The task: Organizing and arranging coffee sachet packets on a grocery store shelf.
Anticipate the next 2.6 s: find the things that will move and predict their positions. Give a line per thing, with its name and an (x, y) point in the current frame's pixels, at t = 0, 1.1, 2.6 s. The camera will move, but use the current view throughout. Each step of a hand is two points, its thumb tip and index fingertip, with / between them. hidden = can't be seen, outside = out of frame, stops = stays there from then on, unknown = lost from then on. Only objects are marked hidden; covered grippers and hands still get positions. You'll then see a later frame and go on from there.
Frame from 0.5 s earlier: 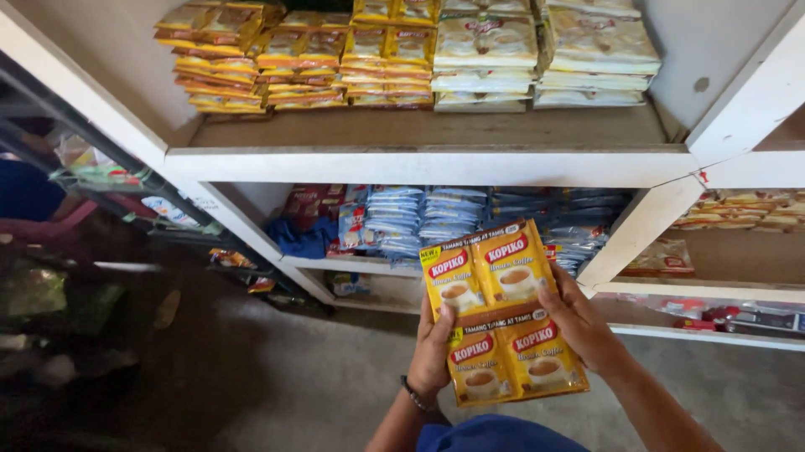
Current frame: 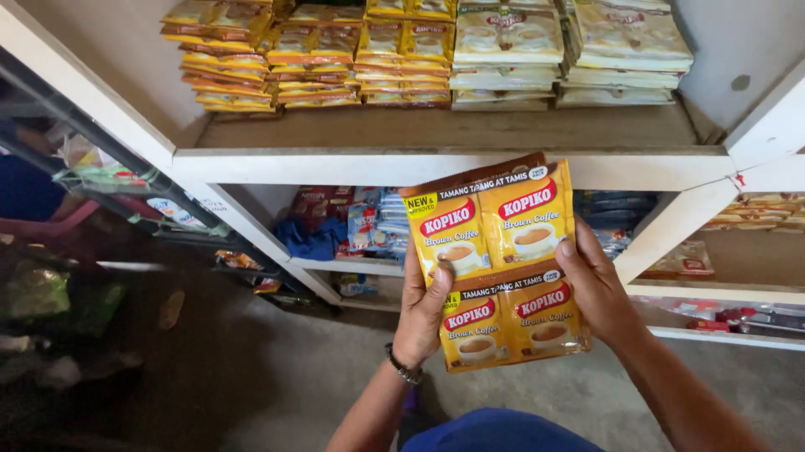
bundle of yellow Kopiko coffee sachets: (498, 264) (296, 129) (329, 2)
left hand: (437, 267)/(412, 228) (224, 94)/(262, 97) outside
right hand: (566, 245)/(555, 208) (329, 91)/(331, 99) (317, 55)/(303, 43)

